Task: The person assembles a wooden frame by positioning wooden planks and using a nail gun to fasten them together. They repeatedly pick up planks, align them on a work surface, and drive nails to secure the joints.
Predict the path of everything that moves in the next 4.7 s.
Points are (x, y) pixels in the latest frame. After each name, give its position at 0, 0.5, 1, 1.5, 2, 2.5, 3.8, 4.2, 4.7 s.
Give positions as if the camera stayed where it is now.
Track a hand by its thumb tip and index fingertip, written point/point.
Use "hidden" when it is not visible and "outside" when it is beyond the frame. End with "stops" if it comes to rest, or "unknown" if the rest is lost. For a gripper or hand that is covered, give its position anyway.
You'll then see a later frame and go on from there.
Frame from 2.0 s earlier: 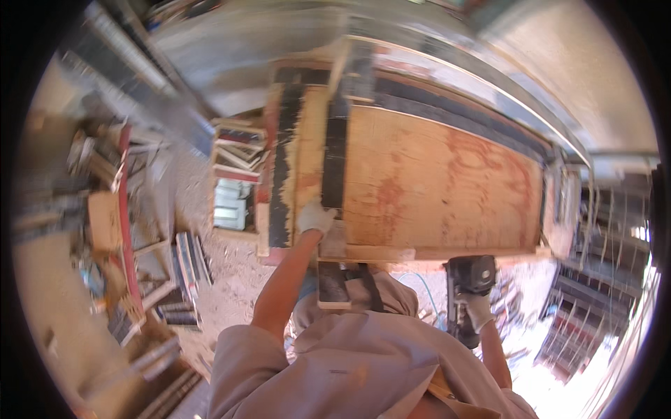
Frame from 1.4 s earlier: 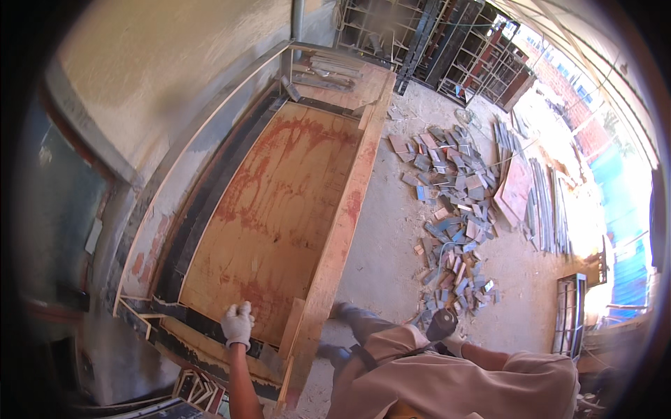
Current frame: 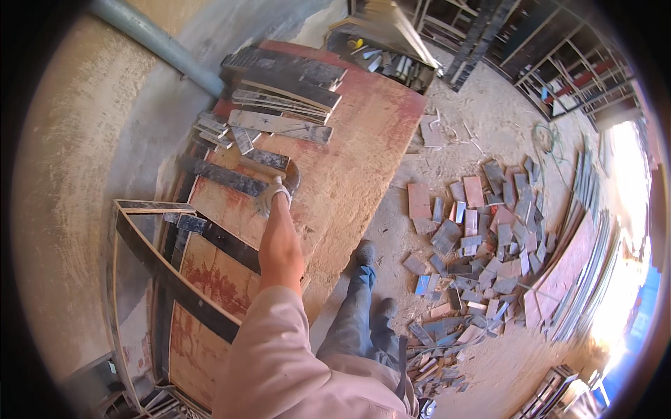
black pneumatic nail gun: (425, 406) (478, 340) (484, 273) (413, 297) (338, 350) (293, 393) outside outside (169, 418)
long black plywood plank: (252, 166) (258, 164) (198, 382) outside outside outside outside stops
left hand: (274, 177)/(262, 199) (281, 174)/(284, 171) (278, 416)/(269, 386) outside outside outside outside stops
right hand: (418, 368)/(416, 368) (457, 344)/(456, 343) (483, 301)/(484, 298) (431, 316)/(431, 312) (353, 365)/(356, 359) (299, 401)/(305, 402) outside outside outside

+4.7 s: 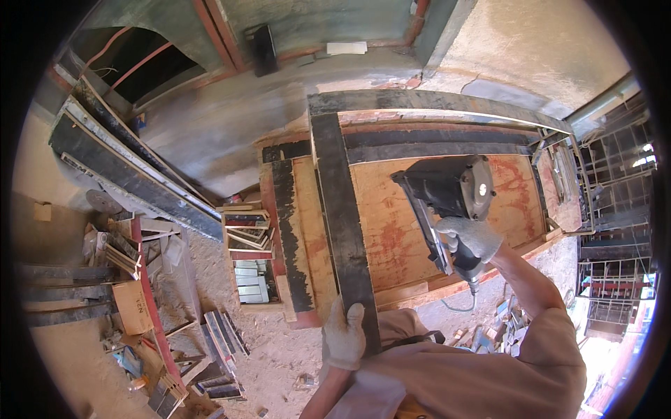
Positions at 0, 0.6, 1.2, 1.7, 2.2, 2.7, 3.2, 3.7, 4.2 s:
black pneumatic nail gun: (446, 201) (389, 108) (377, 96) (383, 98) (480, 288) (446, 367) (414, 378) (378, 370) (376, 366)
long black plywood plank: (343, 222) (342, 223) (343, 222) (344, 226) (348, 258) (343, 266) (348, 286) (351, 284) (353, 281)
left hand: (356, 304)/(351, 295) (355, 304)/(346, 294) (357, 301)/(346, 285) (352, 289)/(344, 278) (363, 336)/(351, 311) (356, 319)/(334, 289) (346, 303)/(376, 318) (343, 295)/(376, 310) (344, 291)/(377, 308)
right hand: (442, 228)/(434, 227) (388, 143)/(386, 141) (377, 126)/(384, 129) (387, 132)/(393, 134) (460, 303)/(461, 312) (420, 375)/(414, 381) (395, 383)/(391, 388) (367, 372)/(364, 377) (363, 368)/(360, 372)

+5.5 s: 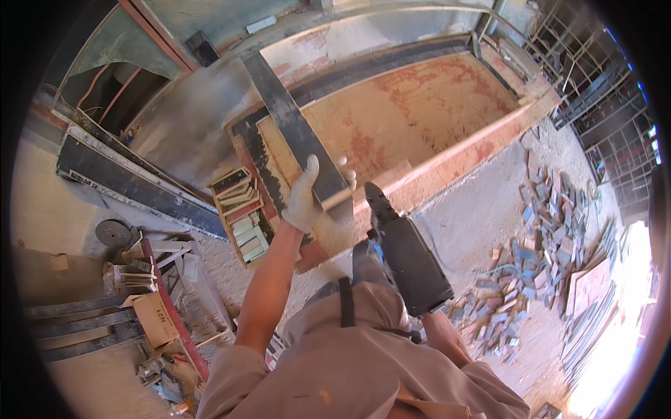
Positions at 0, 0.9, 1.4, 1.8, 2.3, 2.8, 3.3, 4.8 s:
black pneumatic nail gun: (408, 258) (283, 25) (243, 17) (240, 17) (240, 10) (252, 7) (490, 205) (551, 115)
long black plywood plank: (295, 128) (297, 128) (300, 131) (302, 129) (301, 127) (288, 125) (279, 143) (291, 119)
left hand: (308, 157)/(339, 165) (282, 91)/(284, 97) (291, 94)/(289, 99) (288, 89)/(288, 98) (290, 90)/(289, 97) (284, 85)/(285, 88) (257, 86)/(264, 96) (513, 122)/(507, 120)
right hand: (391, 260)/(392, 271) (312, 64)/(307, 65) (288, 44)/(287, 47) (286, 39)/(286, 41) (280, 28)/(282, 27) (303, 38)/(306, 37) (467, 230)/(464, 227) (545, 139)/(546, 142)

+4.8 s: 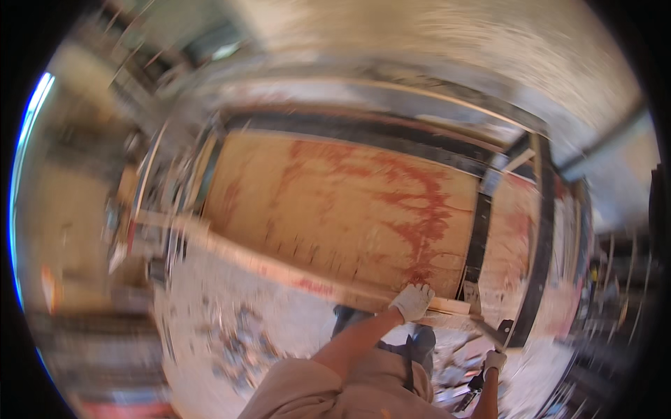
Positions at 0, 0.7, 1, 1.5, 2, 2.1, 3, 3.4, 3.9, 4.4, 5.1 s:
black pneumatic nail gun: (497, 346) (491, 290) (491, 290) (491, 290) (491, 290) (491, 290) hidden hidden hidden hidden hidden
narrow dark wooden slat: hidden hidden hidden (410, 241) (368, 327) (343, 361) (219, 191) stops
narrow dark wooden slat: hidden hidden hidden hidden hidden hidden (305, 209) (335, 233) stops
pair of short dark planks: hidden hidden hidden hidden hidden hidden hidden (130, 160) (130, 160) (128, 154) (144, 264)
left hand: (419, 303)/(418, 294) (441, 312)/(440, 298) (393, 353)/(394, 350) (367, 350)/(364, 348) (357, 355)/(361, 350) (342, 363)/(356, 356) (212, 344)/(215, 350) (183, 310)/(189, 318) (132, 263)/(137, 267) (134, 274)/(139, 281) (143, 236)/(148, 235)
right hand: (484, 348)/(483, 351) (511, 305)/(515, 304) (419, 335)/(425, 332) (396, 268)/(405, 267) (381, 349)/(386, 350) (375, 380)/(381, 374) (317, 222)/(317, 228) (246, 264)/(250, 267) (138, 179)/(150, 167) (139, 166)/(147, 162) (153, 285)/(162, 293)

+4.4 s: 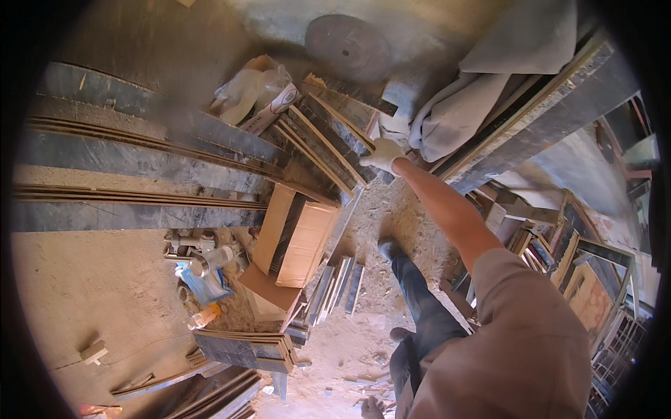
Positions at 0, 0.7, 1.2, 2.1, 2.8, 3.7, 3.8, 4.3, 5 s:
pair of short dark planks: (344, 124) (492, 396) (568, 362) hidden hidden hidden hidden hidden hidden
bundle of black plywood planks: (287, 329) (287, 329) (287, 329) (287, 329) (282, 339) (285, 341) (284, 346) (307, 375) outside
scuffed black plywood plank: hidden hidden hidden hidden (284, 317) (284, 317) (284, 317) (285, 321) (342, 416)
left hand: (371, 389)/(368, 388) (376, 324)/(368, 312) (423, 349)/(418, 339) (364, 388)/(367, 385) (305, 337)/(300, 340) (307, 342)/(312, 338) (309, 341)/(316, 340) (330, 378)/(335, 375) outside/(365, 407)
right hand: (359, 164)/(374, 154) (478, 405)/(480, 403) (562, 363)/(555, 362) (427, 357)/(429, 357) (306, 328)/(307, 319) (318, 348)/(315, 334) (318, 352)/(312, 340) (311, 325)/(312, 316) outside/(375, 416)

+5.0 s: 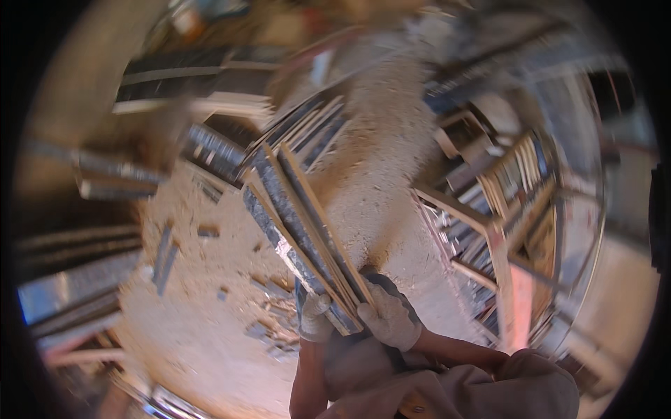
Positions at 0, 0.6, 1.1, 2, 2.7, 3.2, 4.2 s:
bundle of black plywood planks: (297, 243) (554, 321) (549, 290) (546, 306) stops
scuffed black plywood plank: (325, 225) (552, 350) (544, 364) (539, 365) (500, 408) (450, 408) (409, 381)
left hand: (323, 297)/(327, 267) (525, 358)/(528, 337) (548, 300)/(555, 287) (540, 366)/(540, 363) (499, 406)/(497, 406) (449, 400)/(446, 396) (410, 386)/(410, 381)
right hand: (359, 307)/(361, 275) (525, 383)/(521, 371) (521, 376)/(526, 378) (518, 376)/(519, 375) (501, 393)/(494, 392) (461, 398)/(453, 394) (380, 369)/(376, 366)

